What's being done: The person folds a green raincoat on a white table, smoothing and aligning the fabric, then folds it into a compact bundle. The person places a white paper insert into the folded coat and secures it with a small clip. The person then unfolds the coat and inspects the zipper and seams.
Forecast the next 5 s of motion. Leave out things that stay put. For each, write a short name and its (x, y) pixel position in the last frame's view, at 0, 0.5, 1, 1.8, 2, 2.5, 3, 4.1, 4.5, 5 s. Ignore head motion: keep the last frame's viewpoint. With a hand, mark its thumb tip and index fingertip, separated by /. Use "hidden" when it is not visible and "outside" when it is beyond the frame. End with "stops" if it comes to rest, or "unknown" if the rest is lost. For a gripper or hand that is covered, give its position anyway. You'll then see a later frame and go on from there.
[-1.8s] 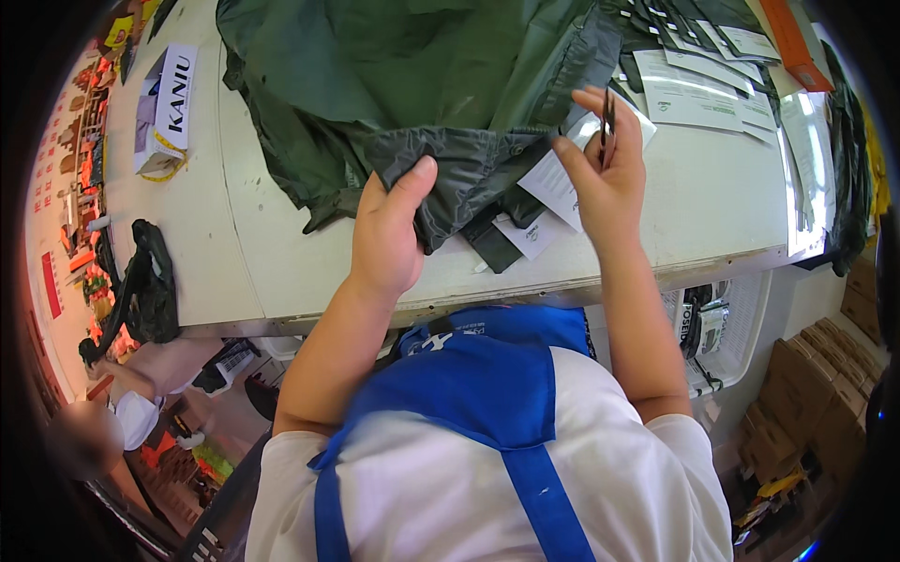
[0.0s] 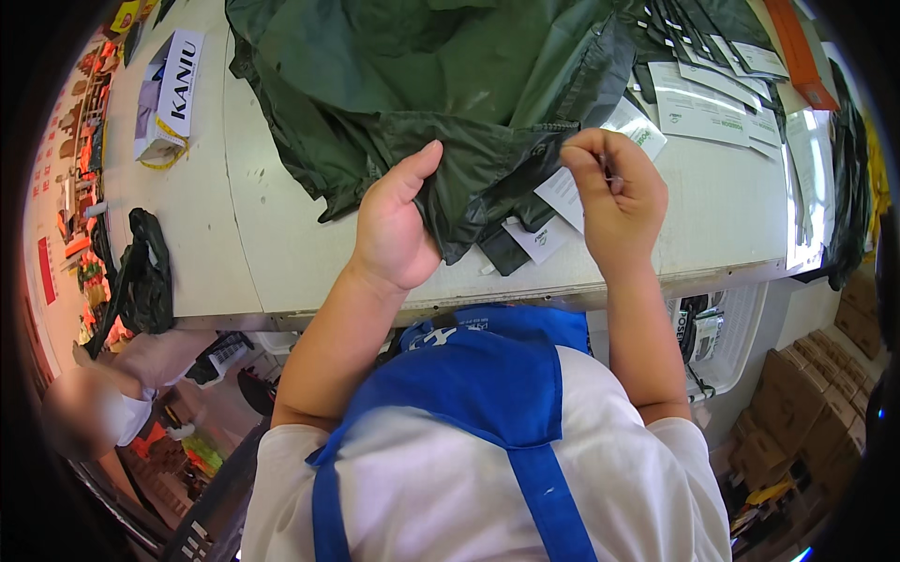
green raincoat: (429, 91) (429, 90) (414, 93) (378, 139) (359, 160) (347, 171) (349, 168) (386, 166) (432, 118) (506, 117)
small metal thread snips: (607, 169) (606, 159) (637, 165) (406, 221) (367, 181) (366, 210) (402, 184) (571, 351) (725, 253) (818, 160)
right hand: (565, 164)/(571, 152) (578, 188)/(601, 155) (556, 204)/(590, 135) (395, 244)/(383, 191) (350, 220)/(366, 189) (374, 224)/(362, 197) (403, 204)/(394, 174) (564, 387)/(571, 362) (773, 270)/(757, 217) (798, 184)/(800, 188)

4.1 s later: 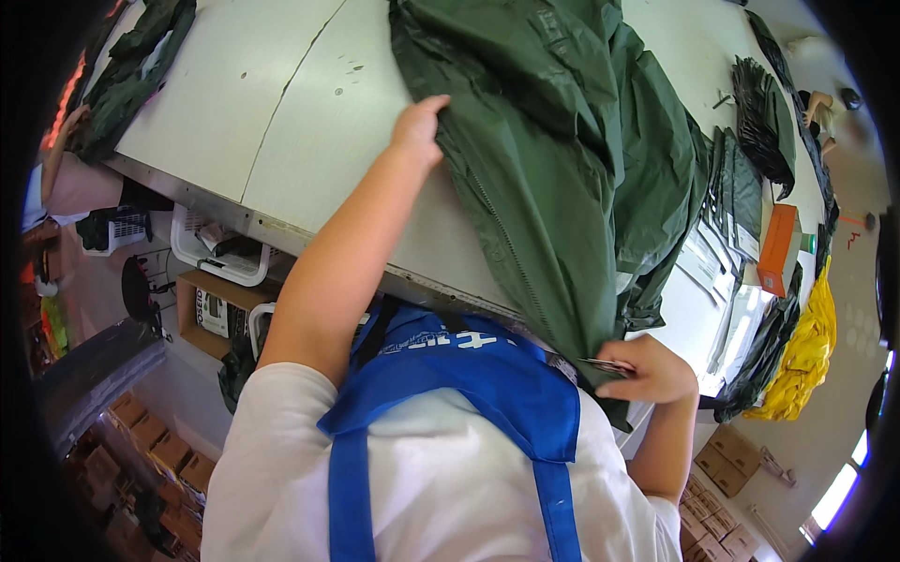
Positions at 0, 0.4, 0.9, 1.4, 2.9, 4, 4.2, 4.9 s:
green raincoat: (562, 169) (642, 177) (598, 188) (576, 192) (549, 147) (535, 184) (524, 180) (522, 197)
small metal thread snips: (616, 367) (704, 341) (763, 318) (657, 153) (524, 156) (528, 240) (531, 241) (522, 278)
left hand: (444, 89)/(456, 93) outside (412, 236)/(433, 220) (585, 189)/(579, 172) (381, 157)/(380, 119) (421, 240)/(440, 231) (416, 248)/(431, 260) (439, 266)/(464, 269)
right hand: (604, 392)/(610, 375) (722, 362)/(719, 332) (744, 326)/(743, 329) (660, 160)/(655, 145) (522, 171)/(498, 173) (484, 250)/(484, 217) (482, 266)/(482, 253) (505, 301)/(538, 262)

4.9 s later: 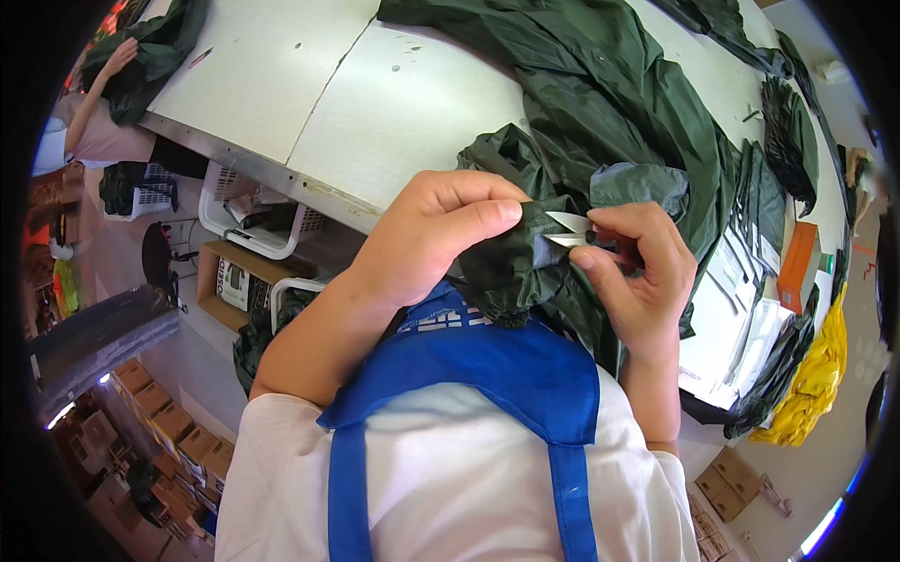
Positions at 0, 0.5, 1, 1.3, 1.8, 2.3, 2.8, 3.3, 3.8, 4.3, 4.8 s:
green raincoat: (591, 155) (595, 156) (589, 154) (590, 156) (599, 157) (636, 146) (589, 147) (553, 140) (524, 145) (525, 139) (553, 156)
small metal thread snips: (584, 232) (573, 231) (588, 292) (592, 253) (710, 186) (752, 217) (744, 195) (735, 173) (574, 184) (650, 217) (648, 289)
left hand: (512, 210)/(532, 219) (521, 215)/(542, 221) (505, 251)/(514, 258) (495, 258)/(480, 283) (309, 137)/(311, 125) (602, 202)/(645, 145) (550, 81)/(546, 69) (406, 103)/(429, 103) (437, 118)/(479, 115) (390, 126)/(422, 110) (386, 136)/(407, 118)
right hand: (567, 254)/(599, 218) (562, 253)/(594, 229) (558, 292)/(580, 252) (578, 279)/(591, 234) (684, 163)/(682, 156) (743, 201)/(732, 194) (709, 167)/(705, 161) (720, 162)/(728, 157) (571, 223)/(535, 182) (644, 198)/(642, 174) (649, 258)/(659, 249)

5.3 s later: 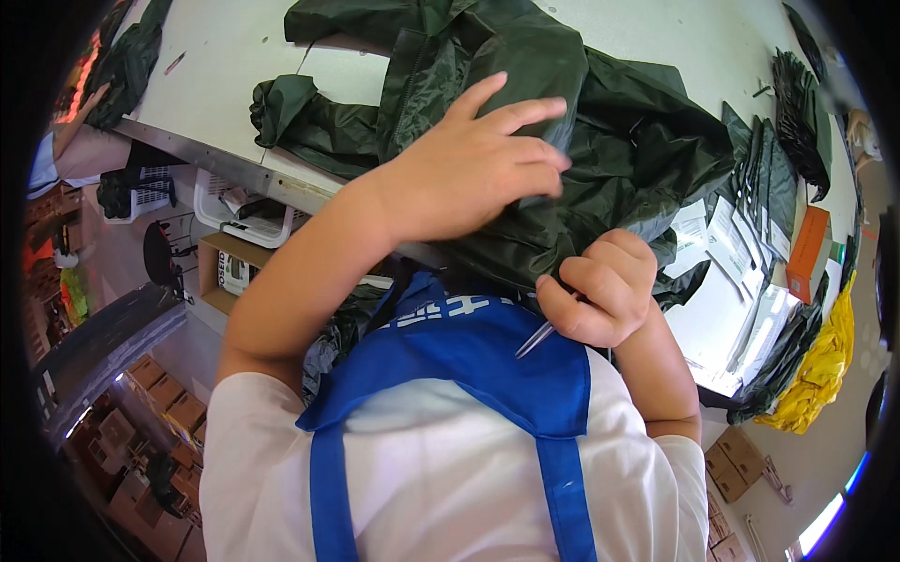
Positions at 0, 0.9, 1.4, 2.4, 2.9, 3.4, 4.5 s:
green raincoat: (548, 169) (526, 152) (530, 148) (548, 142) (563, 143) (565, 150) (566, 156)
small metal thread snips: (543, 333) (640, 128) (713, 258) (710, 303) (641, 302) (703, 330) (690, 311)
left hand: (498, 182)/(548, 187) (438, 221)/(449, 217) (555, 108)/(525, 72) (611, 228)/(615, 225) (597, 268)/(620, 233) (597, 272)/(627, 235) (593, 287)/(630, 255)
right hand: (551, 285)/(548, 285) (632, 128)/(629, 95) (690, 240)/(688, 208) (668, 261)/(698, 248) (640, 289)/(649, 274) (705, 348)/(715, 285) (668, 316)/(689, 279)

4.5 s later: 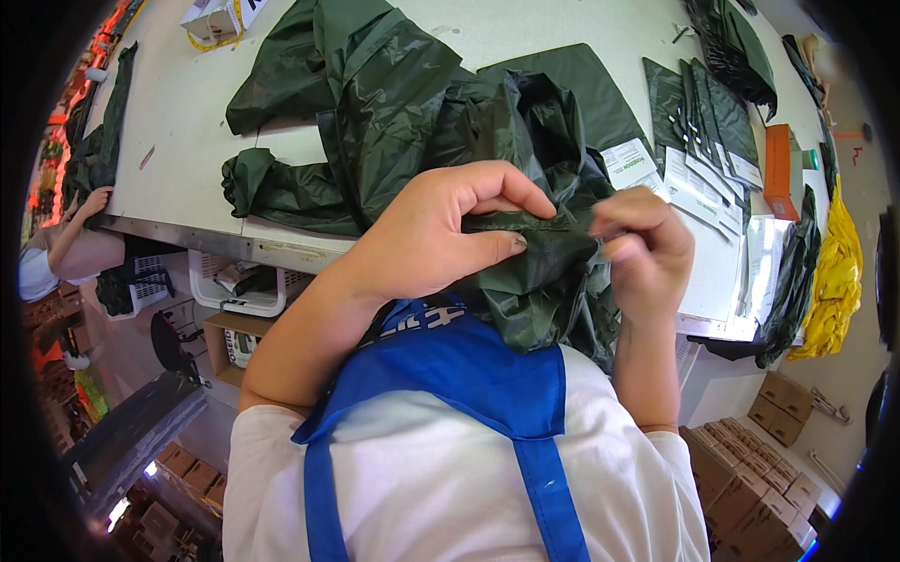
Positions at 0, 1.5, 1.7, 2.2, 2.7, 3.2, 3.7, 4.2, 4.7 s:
green raincoat: (450, 148) (453, 153) (453, 146) (476, 138) (525, 129) (514, 118) (480, 157) (483, 141) (459, 116)
small metal thread snips: (613, 239) (593, 278) (558, 295) (720, 192) (690, 190) (658, 190) (625, 190) (721, 200) hidden
left hand: (513, 249)/(540, 211) (513, 233)/(537, 202) (512, 215)/(531, 185) (522, 219)/(548, 176) (536, 176)/(544, 157) (581, 223)/(581, 142) outside (382, 111)/(351, 101) (404, 103)/(417, 89)
right hand: (590, 250)/(602, 210) (548, 277)/(550, 247) (552, 275)/(541, 259) (687, 196)/(698, 160) (607, 178)/(637, 158) (644, 141)/(666, 147) (602, 211)/(615, 174) (710, 206)/(716, 202) (439, 74)/(397, 39)

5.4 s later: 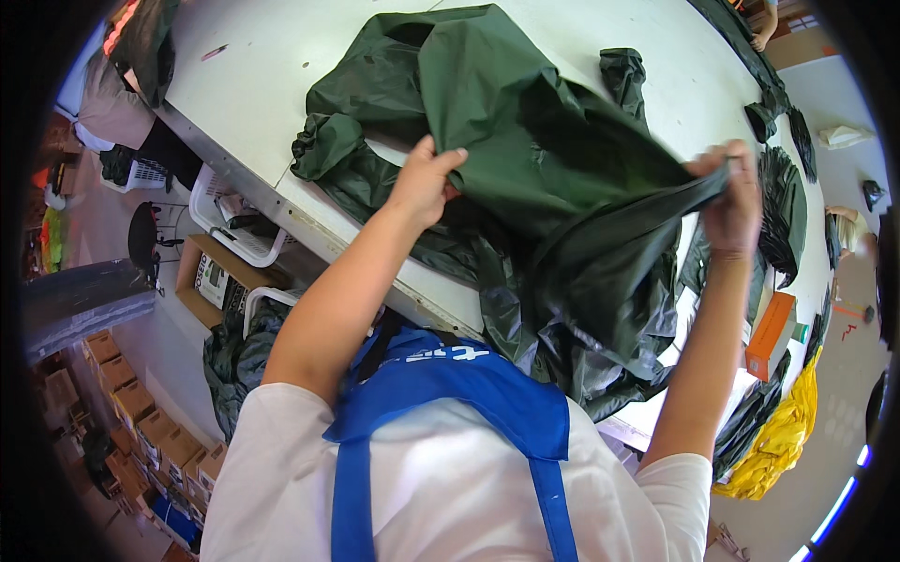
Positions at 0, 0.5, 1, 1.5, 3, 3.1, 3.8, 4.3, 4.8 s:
green raincoat: (541, 197) (563, 199) (511, 216) (500, 204) (445, 230) (448, 230) (464, 230) (470, 237) (469, 245)
left hand: (468, 148)/(462, 134) (641, 66)/(643, 48) (455, 183)/(465, 153) (363, 182)/(319, 168) (410, 215)/(403, 215) (413, 215)/(406, 215) (449, 251)/(441, 244) (457, 248)/(452, 218) (462, 239)/(470, 224)

